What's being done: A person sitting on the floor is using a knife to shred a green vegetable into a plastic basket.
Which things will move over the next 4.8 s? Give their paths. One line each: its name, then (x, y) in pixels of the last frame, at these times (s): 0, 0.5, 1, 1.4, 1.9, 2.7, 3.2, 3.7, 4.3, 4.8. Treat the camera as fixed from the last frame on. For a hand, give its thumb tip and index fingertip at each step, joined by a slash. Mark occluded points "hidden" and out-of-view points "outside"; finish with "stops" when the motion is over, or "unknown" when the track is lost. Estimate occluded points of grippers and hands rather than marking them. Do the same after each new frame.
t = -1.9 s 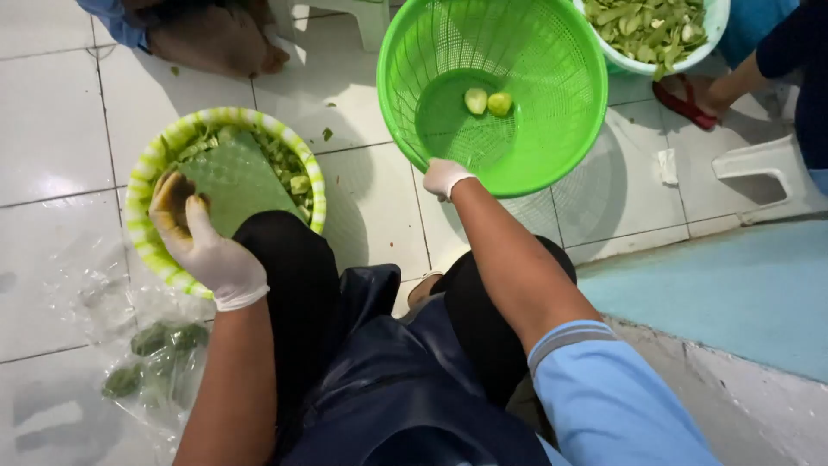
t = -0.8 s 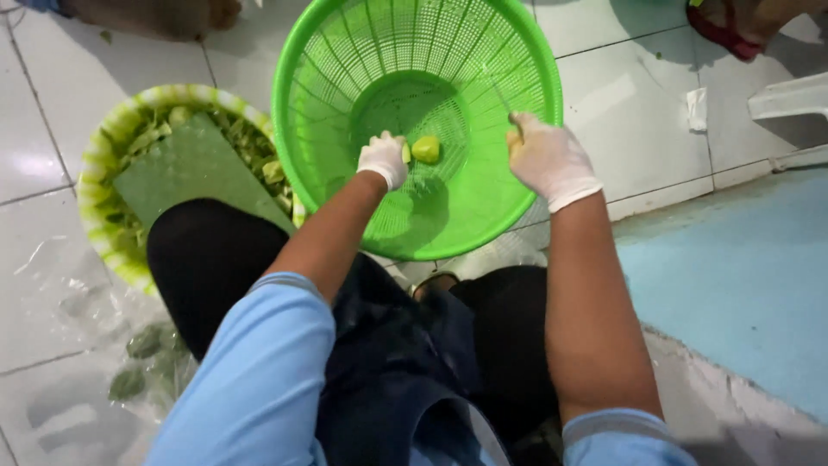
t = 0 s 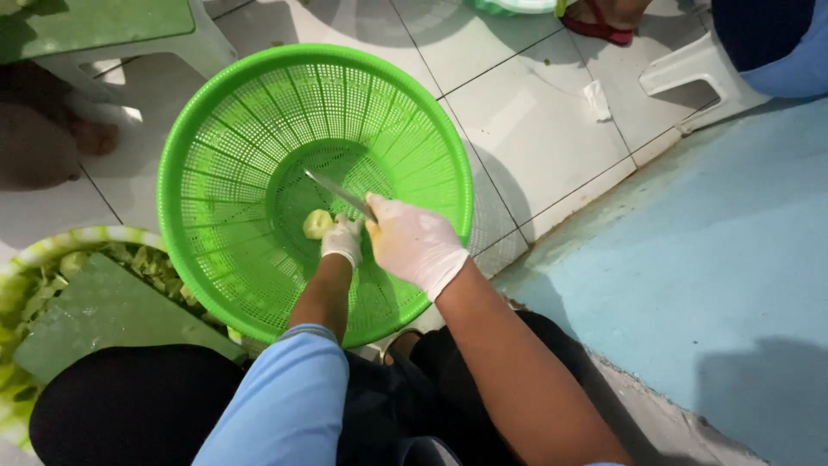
green-handled knife: (365, 210) (338, 204) (334, 186) (320, 220) (363, 212) (276, 349) (274, 327) (269, 321) (277, 313) (269, 303)
peeled pale green vegetable piece: (345, 220) (287, 354) outside outside (99, 457) outside outside outside outside outside
left hand: (348, 242)/(359, 219) (361, 232)/(343, 206) (282, 217)/(257, 178) (253, 177)/(234, 154) (238, 165)/(298, 154) (170, 146)/(231, 181) (110, 172)/(184, 200) (127, 187)/(211, 229) (171, 172)/(241, 183) (119, 172)/(203, 184)
right hand: (374, 218)/(373, 199) (340, 215)/(334, 195) (278, 187)/(290, 172) (252, 223)/(267, 174) (300, 207)/(310, 180) (265, 365)/(253, 256) (272, 323)/(238, 262) (277, 302)/(240, 283) (267, 282)/(242, 282) (255, 295)/(238, 243)

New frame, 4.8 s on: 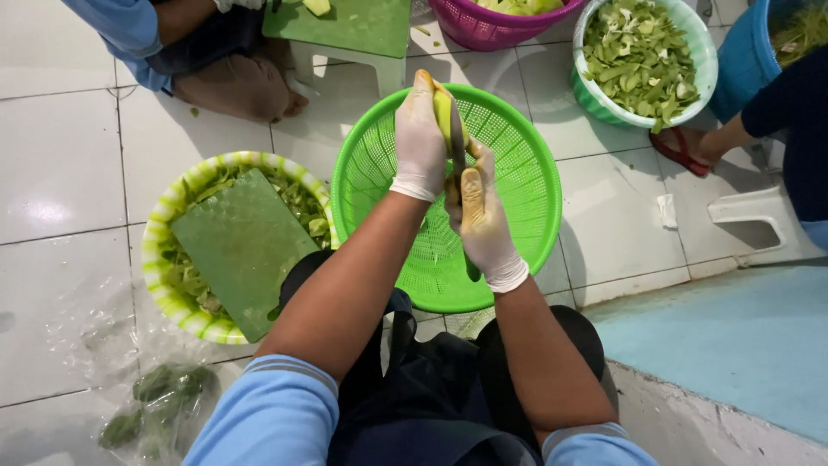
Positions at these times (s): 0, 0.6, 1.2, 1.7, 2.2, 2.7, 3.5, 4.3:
green-handled knife: (463, 185) (468, 187) (463, 188) (476, 211) (465, 207) (463, 214) (467, 214) (491, 229)
peeled pale green vegetable piece: (444, 119) (445, 116) (455, 136) (461, 187) stops
left hand: (417, 78)/(448, 104) (424, 77)/(447, 101) (443, 104)/(448, 116) (462, 157)/(456, 171) (452, 149)/(448, 163) (452, 148)/(452, 164) (450, 150)/(457, 164) (454, 144)/(453, 164)
right hand: (466, 171)/(459, 142) (476, 162)/(451, 140) (452, 191)/(473, 148) (486, 180)/(483, 164) (469, 206)/(471, 173) (462, 219)/(473, 185) (464, 217)/(476, 183) (502, 209)/(494, 186)

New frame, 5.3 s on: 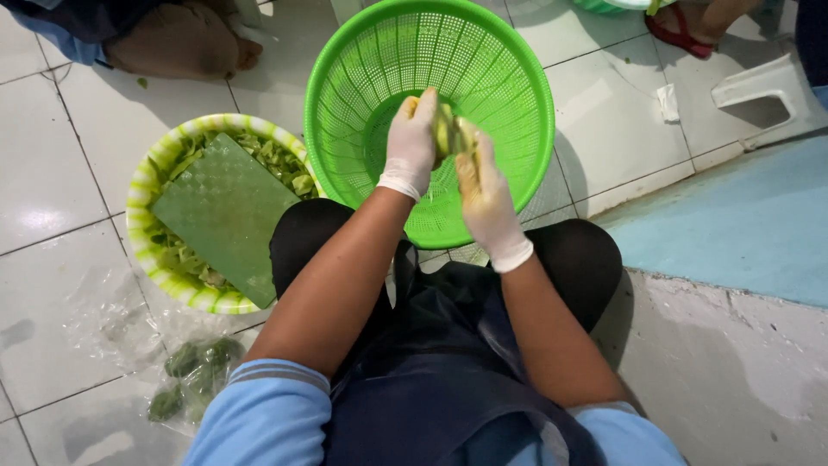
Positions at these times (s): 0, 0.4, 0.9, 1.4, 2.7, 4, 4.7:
green-handled knife: (463, 158) (453, 165) (454, 171) (458, 133) (472, 171) (447, 171) (449, 169)
left hand: (434, 85)/(435, 111) (428, 84)/(426, 110) (431, 89)/(429, 113) (441, 108)/(441, 121) (447, 100)/(460, 114) (419, 90)/(437, 100) (420, 86)/(440, 97)
right hand: (467, 156)/(454, 120) (454, 163)/(455, 125) (455, 167)/(454, 124) (459, 134)/(459, 106) (480, 142)/(466, 136) (440, 178)/(455, 130) (446, 173)/(455, 129)

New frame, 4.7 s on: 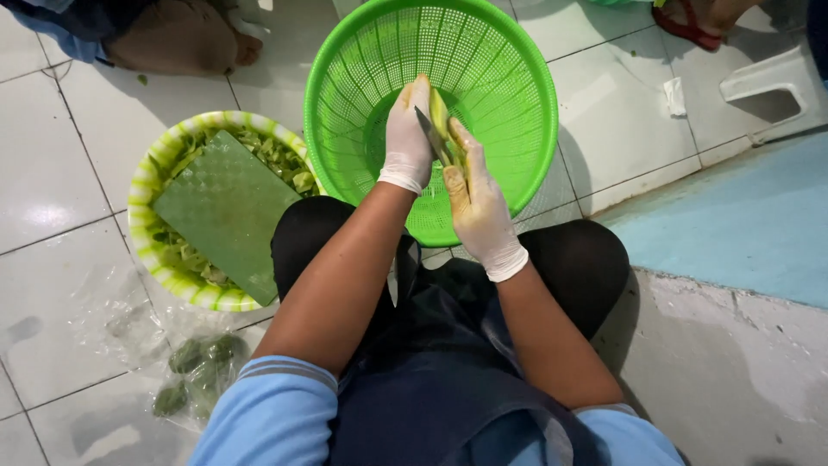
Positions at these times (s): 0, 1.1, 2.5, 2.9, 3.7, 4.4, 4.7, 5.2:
green-handled knife: (448, 164) (483, 138) (450, 167) (442, 160) (453, 167) (435, 164) stops
peeled pale green vegetable piece: (439, 115) (451, 134) (410, 105) (409, 107) (409, 102) (409, 108) (412, 103) (417, 104)
left hand: (418, 80)/(439, 91) (441, 99)/(462, 114) (383, 69)/(415, 74) (381, 73)/(412, 83) (380, 68)/(419, 88) (370, 75)/(420, 90) (383, 67)/(421, 87) (364, 64)/(427, 88)
right hand: (445, 169)/(454, 124) (485, 109)/(470, 98) (455, 136)/(433, 114) (445, 142)/(429, 116) (463, 129)/(435, 117) (436, 147)/(423, 116) (440, 139)/(424, 115) (435, 130)/(429, 112)

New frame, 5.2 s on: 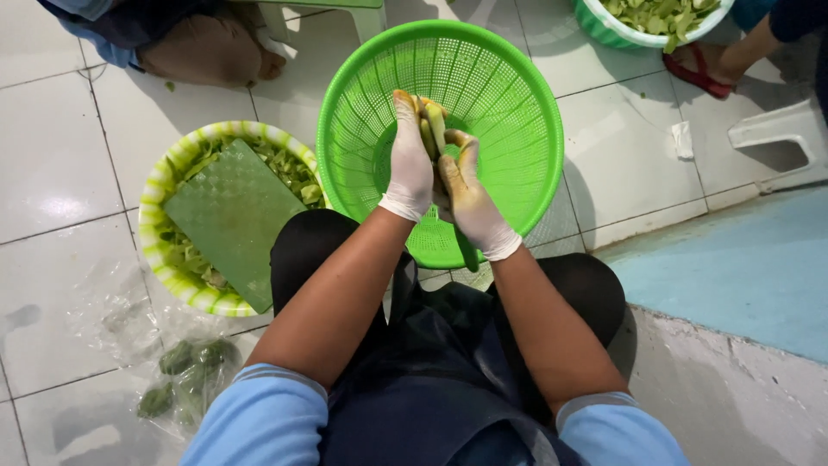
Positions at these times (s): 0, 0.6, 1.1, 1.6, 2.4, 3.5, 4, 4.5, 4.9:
green-handled knife: (446, 181) (448, 171) (436, 170) (457, 143) (469, 155) (458, 179) (457, 160) (466, 173) (450, 181)
peeled pale green vegetable piece: (433, 127) (434, 125) (427, 124) (449, 149) (453, 149) (450, 139) (459, 146) (444, 139) (445, 136)
left hand: (386, 87)/(444, 112) (421, 88)/(430, 113) (412, 86)/(413, 114) (453, 123)/(460, 130) (450, 122)/(465, 147) (448, 111)/(453, 141) (456, 125)/(469, 135) (431, 105)/(453, 126) (441, 113)/(454, 118)
right hand: (448, 151)/(443, 133) (444, 171)/(446, 123) (436, 170)/(438, 120) (455, 148)/(456, 129) (473, 147)/(464, 129) (460, 183)/(463, 144) (459, 163)/(466, 131) (469, 170)/(463, 141) (449, 177)/(452, 134)

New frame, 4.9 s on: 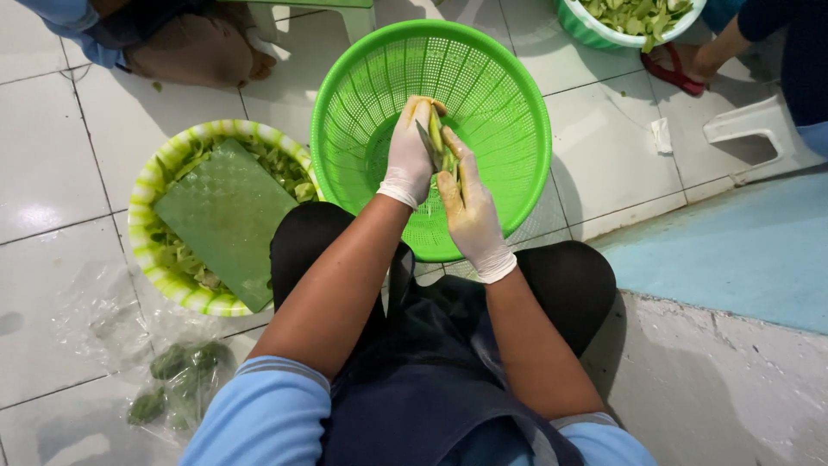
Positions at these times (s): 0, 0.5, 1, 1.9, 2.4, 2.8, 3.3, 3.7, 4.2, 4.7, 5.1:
green-handled knife: (441, 171) (438, 157) (438, 155) (442, 132) (454, 142) (440, 141) (439, 132) (442, 136) (453, 117) (449, 125) (447, 135)
peeled pale green vegetable piece: (435, 129) (437, 134) (442, 145) (441, 147) (431, 129) (437, 119) (442, 118) (435, 120) (447, 137) (441, 140) (448, 137)
left hand: (430, 107)/(443, 111) (434, 115)/(452, 125) (442, 124)/(458, 136) (430, 129)/(447, 141) (432, 106)/(445, 112) (431, 103)/(448, 109) (433, 99)/(445, 109) (423, 101)/(436, 113) (437, 121)/(455, 133) (454, 107)/(428, 119) (447, 112)/(446, 137)
right hand: (441, 166)/(442, 125) (438, 161)/(442, 134) (437, 155)/(447, 141) (439, 143)/(444, 125) (451, 139)/(457, 100) (435, 144)/(451, 90) (436, 135)/(453, 94) (435, 140)/(446, 89) (448, 121)/(457, 115) (450, 124)/(460, 121) (457, 121)/(461, 126)

